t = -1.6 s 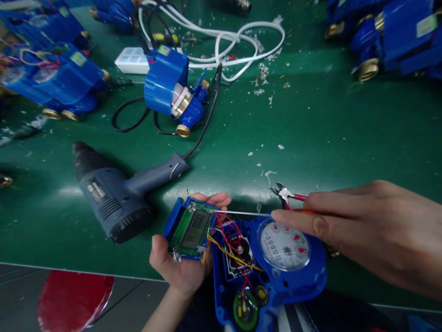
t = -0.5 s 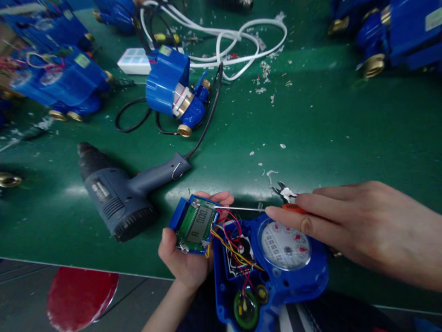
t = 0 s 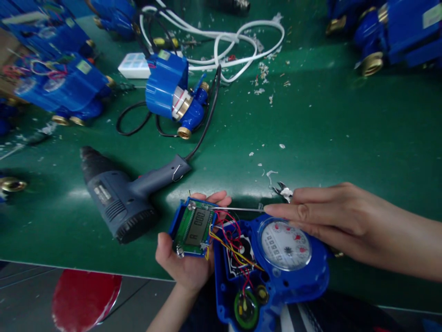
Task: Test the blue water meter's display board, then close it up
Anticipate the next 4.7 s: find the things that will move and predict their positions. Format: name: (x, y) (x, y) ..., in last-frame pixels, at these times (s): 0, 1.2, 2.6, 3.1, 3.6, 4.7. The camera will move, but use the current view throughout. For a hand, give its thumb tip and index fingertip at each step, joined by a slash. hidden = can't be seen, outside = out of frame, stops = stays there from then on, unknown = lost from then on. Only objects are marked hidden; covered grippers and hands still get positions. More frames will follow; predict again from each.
orange-handled screwdriver: (268, 210) (270, 167) hidden (274, 171) stops
green LCD display board in blue frame: (193, 228) (193, 228) hidden (200, 221) (202, 219) (202, 222)
left hand: (160, 228)/(196, 197) (156, 223)/(204, 195) unknown
right hand: (295, 223)/(263, 210) (279, 176)/(267, 163) (207, 192)/(214, 195) (260, 140)/(259, 146) (241, 199)/(228, 201) (221, 210)/(220, 199)

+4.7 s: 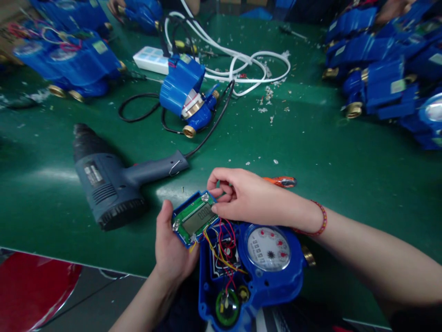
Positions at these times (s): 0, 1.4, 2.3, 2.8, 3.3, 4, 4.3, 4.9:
green LCD display board in blue frame: (195, 219) (236, 198) stops
left hand: (174, 200)/(194, 194) (216, 168)/(246, 196) (248, 209)/(232, 175) (250, 210)/(233, 177) (249, 212)/(232, 177) (247, 211)/(232, 176) (247, 211)/(232, 177) (244, 214)/(229, 169)
right hand: (215, 209)/(216, 198) (253, 199)/(256, 198) (257, 205)/(263, 204) (257, 207)/(263, 205) (258, 208)/(263, 204) (257, 208)/(264, 205) (258, 203)/(261, 203) (261, 206)/(259, 198)

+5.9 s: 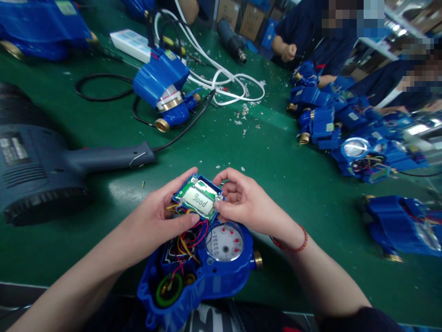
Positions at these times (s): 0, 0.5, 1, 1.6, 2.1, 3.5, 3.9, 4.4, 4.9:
green LCD display board in blue frame: (198, 198) (200, 200) (200, 199) (200, 200) (201, 201) (202, 203) (202, 204) (196, 201) (189, 203)
left hand: (204, 213)/(197, 171) (204, 217)/(201, 170) (203, 215)/(201, 169) (205, 215)/(198, 170) (205, 216)/(197, 171) (208, 217)/(201, 150) (205, 218)/(196, 147) (199, 224)/(192, 168) (193, 219)/(182, 178)
right hand: (215, 207)/(214, 189) (218, 206)/(217, 189) (220, 206)/(217, 188) (220, 206)/(217, 189) (220, 208)/(216, 190) (212, 215)/(215, 196) (213, 210)/(215, 193) (216, 199)/(213, 187) (210, 219)/(203, 188)

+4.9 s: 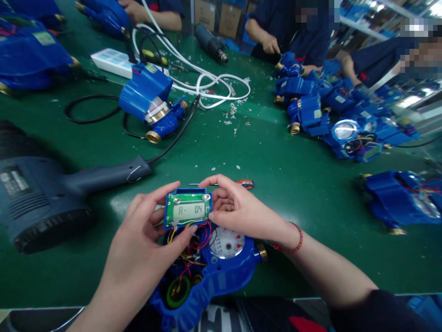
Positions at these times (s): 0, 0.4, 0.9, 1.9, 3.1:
green LCD display board in blue frame: (188, 208) (184, 215) (179, 216) stops
left hand: (194, 223)/(178, 185) (188, 230)/(178, 199) (190, 231)/(173, 201) (191, 233)/(166, 199) (191, 233)/(166, 200)
right hand: (210, 220)/(199, 192) (209, 214)/(210, 215) (209, 211)/(210, 211) (227, 195)/(222, 195) (221, 198)/(218, 197)

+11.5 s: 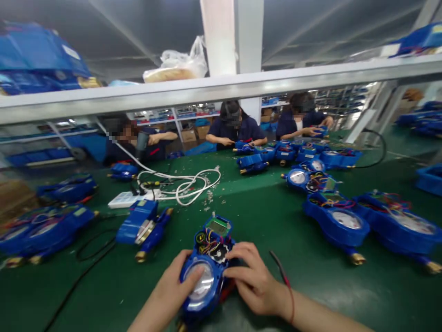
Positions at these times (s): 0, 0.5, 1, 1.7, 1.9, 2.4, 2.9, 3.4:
green LCD display board in blue frame: (218, 227) (204, 231) (172, 284) (159, 299) (158, 297) (158, 298) (153, 302) (158, 304)
open blue water meter: (207, 272) (204, 277) outside outside outside outside outside outside
left hand: (202, 262)/(194, 255) (199, 284)/(201, 276) (135, 319)/(137, 296) (158, 314)/(152, 278) (161, 308)/(154, 277) (158, 312)/(149, 279) (154, 315)/(145, 282) (153, 321)/(144, 296)
right hand: (242, 277)/(225, 274) (215, 269)/(225, 241) (193, 328)/(197, 281) outside/(191, 285) outside/(192, 284) outside/(194, 285) outside/(193, 283) outside/(195, 288)

